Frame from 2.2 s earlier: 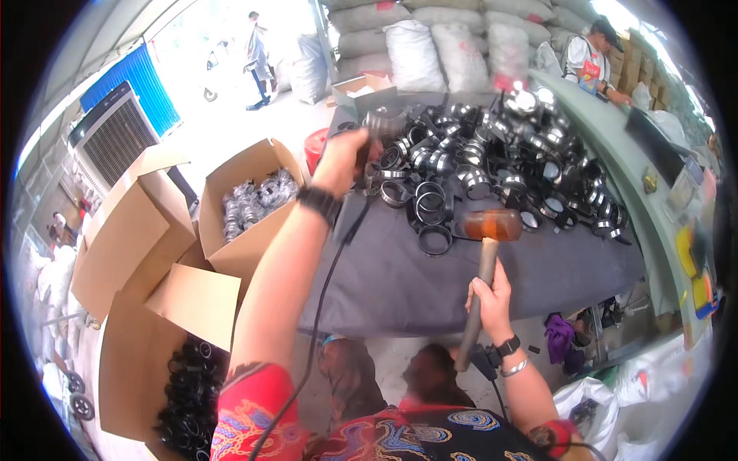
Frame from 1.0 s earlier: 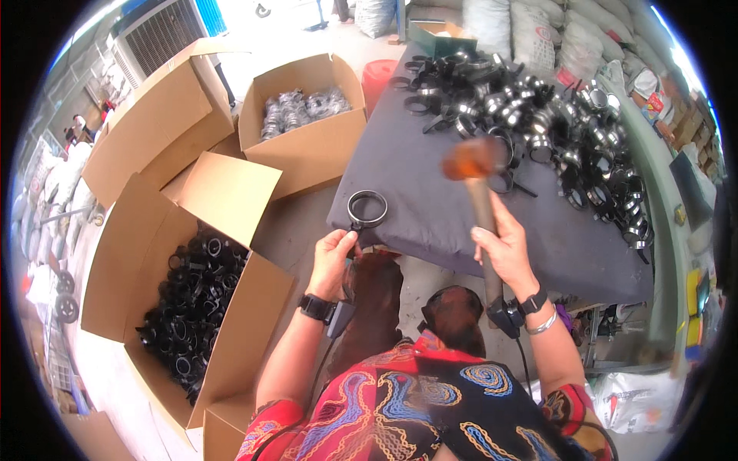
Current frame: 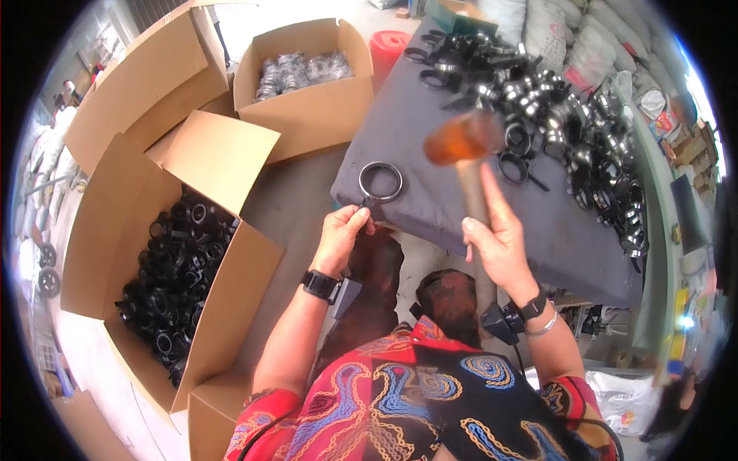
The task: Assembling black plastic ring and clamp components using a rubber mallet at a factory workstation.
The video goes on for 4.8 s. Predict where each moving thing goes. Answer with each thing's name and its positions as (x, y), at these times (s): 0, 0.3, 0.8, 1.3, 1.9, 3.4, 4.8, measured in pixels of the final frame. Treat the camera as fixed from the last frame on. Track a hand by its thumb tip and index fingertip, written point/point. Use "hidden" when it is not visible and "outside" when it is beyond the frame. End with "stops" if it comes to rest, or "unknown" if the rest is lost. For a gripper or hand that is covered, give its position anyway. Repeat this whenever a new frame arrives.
rubber mallet with amber head: (468, 168) (411, 203) (365, 168) (444, 132) (559, 195) (560, 194) (431, 184)
black ring clamp with metal rim: (381, 182) (374, 180) (372, 189) (377, 180) (445, 163) hidden hidden
black ring clamp with metal rim: (513, 171) (513, 171) (513, 171) (513, 171) (513, 171) (496, 144) (373, 175)
left hand: (368, 209)/(371, 223) (367, 208)/(371, 222) (367, 214)/(369, 227) (365, 211)/(368, 222) (421, 173)/(418, 189) (464, 165)/(456, 168) (364, 211)/(369, 227)
right hand: (466, 221)/(483, 167) (429, 255)/(425, 194) (389, 210)/(375, 163) (446, 174)/(455, 126) (542, 217)/(559, 194) (539, 216)/(557, 200) (440, 238)/(444, 190)

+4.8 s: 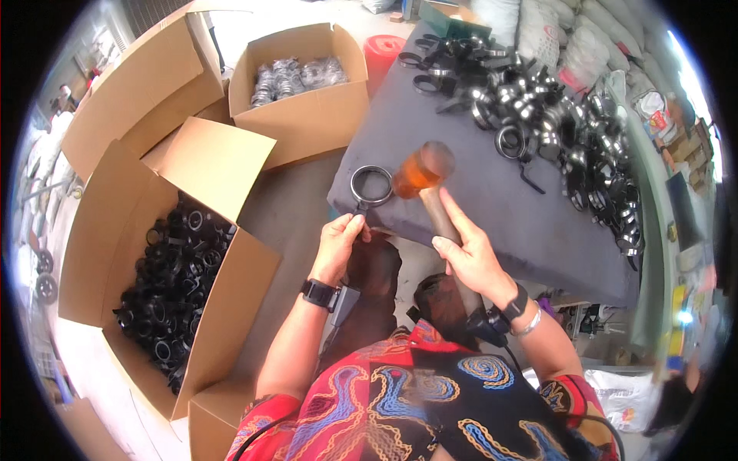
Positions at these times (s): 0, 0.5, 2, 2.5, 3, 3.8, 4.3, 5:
rubber mallet with amber head: (430, 195) (363, 191) (548, 210) (554, 210) (501, 190) (451, 205) (423, 224) (435, 108)
black ring clamp with metal rim: hidden hidden (495, 116) (503, 149) (393, 201) (399, 195) (387, 194) (393, 196)
left hand: (362, 221)/(367, 237) (361, 222)/(367, 235) (489, 118)/(494, 114) (484, 158)/(466, 145) (372, 228)/(374, 239) (384, 224)/(385, 236) stops
right hand: (438, 249)/(443, 201) (391, 232)/(373, 183) (529, 239)/(549, 213) (535, 235)/(554, 210) (499, 235)/(517, 188) (454, 248)/(467, 197) (441, 274)/(437, 217) (440, 173)/(445, 111)

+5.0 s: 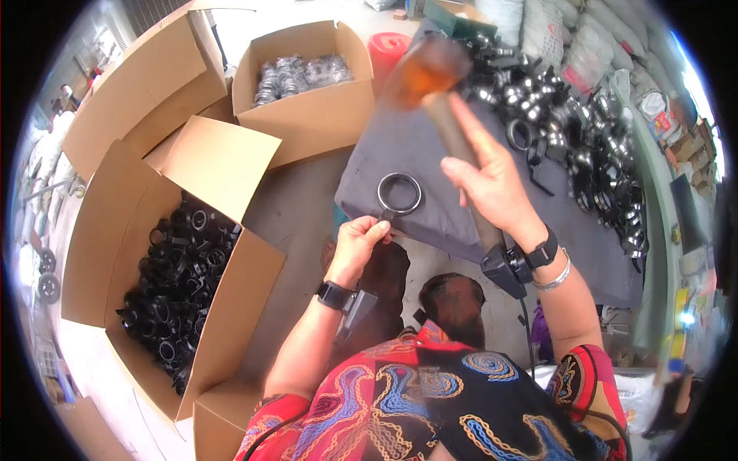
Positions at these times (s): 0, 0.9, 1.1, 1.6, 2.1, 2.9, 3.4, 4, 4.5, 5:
rubber mallet with amber head: (438, 106) (550, 205) (549, 205) (539, 192) (540, 198) (537, 194) (552, 194) (561, 200) stops
black ring clamp with metal rim: (399, 194) (506, 55) hidden hidden hidden hidden hidden hidden hidden hidden
left hand: (386, 223)/(389, 235) (490, 45)/(496, 64) (483, 37)/(472, 47) (496, 151)/(504, 145) outside outside unknown
right hand: (445, 171)/(449, 109) (529, 235)/(546, 209) (529, 232)/(546, 207) (519, 220)/(540, 198) (519, 225)/(537, 204) (520, 223)/(540, 203) (534, 225)/(549, 203) (535, 221)/(550, 201) (531, 219)/(546, 198) (538, 222)/(554, 202)

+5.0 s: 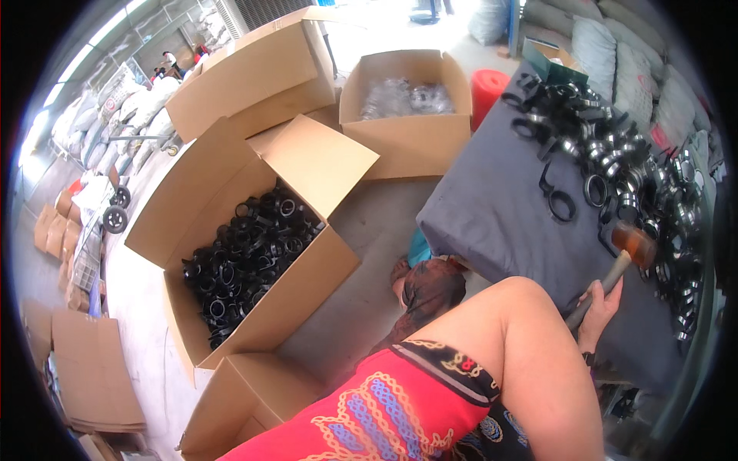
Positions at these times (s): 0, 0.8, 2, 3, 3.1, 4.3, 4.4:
rubber mallet with amber head: (624, 259) (623, 262) (624, 268) (613, 265) (613, 264) (526, 230) (533, 230)
black ring clamp with metal rim: (560, 205) (560, 205) (560, 205) (555, 193) (552, 193) (487, 239) (490, 240)
left hand: outside (603, 410)/(610, 408) (572, 460)/(580, 460) (522, 206)/(518, 201) (523, 212)/(518, 206) (470, 262)/(470, 276) (470, 262)/(469, 276)
right hand: (598, 283)/(617, 266) (597, 286)/(616, 270) (597, 289)/(615, 271) (586, 286)/(608, 267) (587, 286)/(609, 267) (522, 268)/(539, 230) (526, 267)/(543, 230)

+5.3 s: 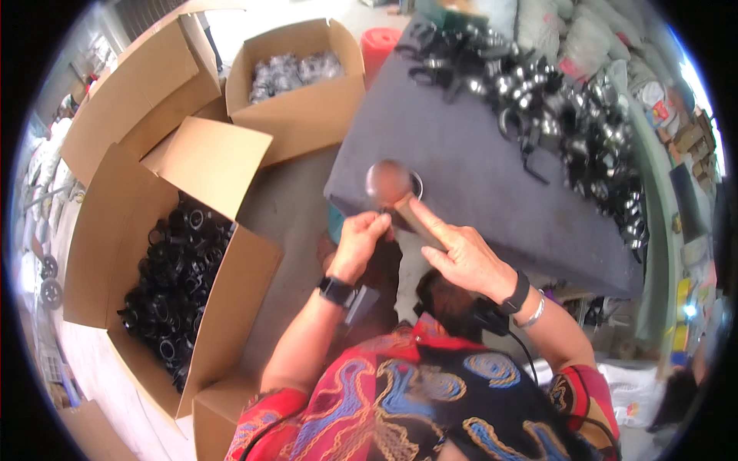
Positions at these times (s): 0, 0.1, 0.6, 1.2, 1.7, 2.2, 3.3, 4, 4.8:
rubber mallet with amber head: (404, 204) (392, 166) (419, 155) (485, 165) (428, 225) (476, 156) (487, 164) (485, 160) (495, 160)
black ring clamp with metal rim: (402, 189) (399, 190) (405, 188) (404, 188) (390, 188) (391, 189) (389, 190) (386, 187) (393, 191)
right hand: (432, 244)/(422, 188) (423, 222)/(411, 154) (432, 208)/(428, 158) (474, 222)/(489, 170) (444, 274)/(445, 216) (471, 196)/(487, 156) (479, 206)/(495, 167) (474, 202)/(490, 163) (485, 201)/(498, 165)

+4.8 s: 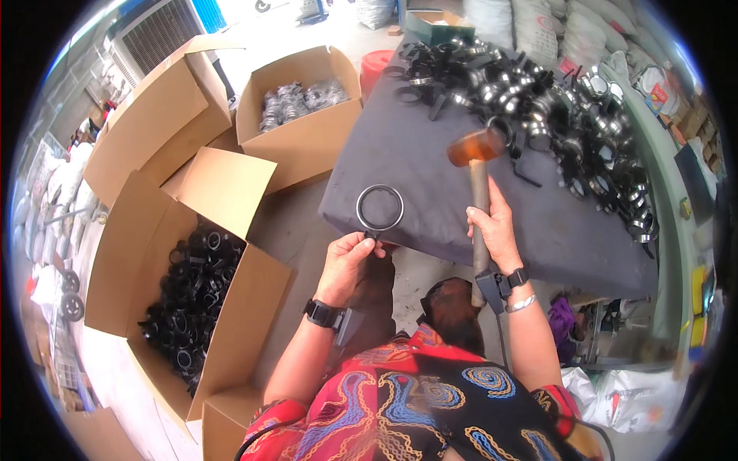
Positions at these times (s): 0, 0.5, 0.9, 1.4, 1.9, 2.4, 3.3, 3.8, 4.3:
rubber mallet with amber head: (477, 168) (483, 166) (478, 175) (494, 167) (489, 170) (507, 175) (482, 192) (479, 193) (460, 177)
black ring clamp with metal rim: (379, 207) (379, 208) (373, 218) (312, 212) (267, 239) (396, 173) hidden hidden hidden
black ring clamp with metal rim: (515, 146) (515, 146) (515, 146) (515, 146) (515, 146) (515, 146) (515, 146) (522, 164) (485, 169)
left hand: (370, 240)/(376, 245) (373, 245)/(380, 243) (359, 245)/(366, 254) (308, 244)/(319, 250) (265, 275)/(278, 279) (373, 185)/(373, 202) (511, 178)/(518, 168) (491, 165)/(491, 161) (453, 147)/(452, 140)
right hand: (470, 210)/(483, 173) (472, 209)/(486, 174) (467, 217)/(484, 179) (485, 206)/(496, 173) (482, 209)/(494, 175) (487, 209)/(493, 193) (465, 229)/(482, 208) (463, 229)/(481, 207) (447, 224)/(463, 200)

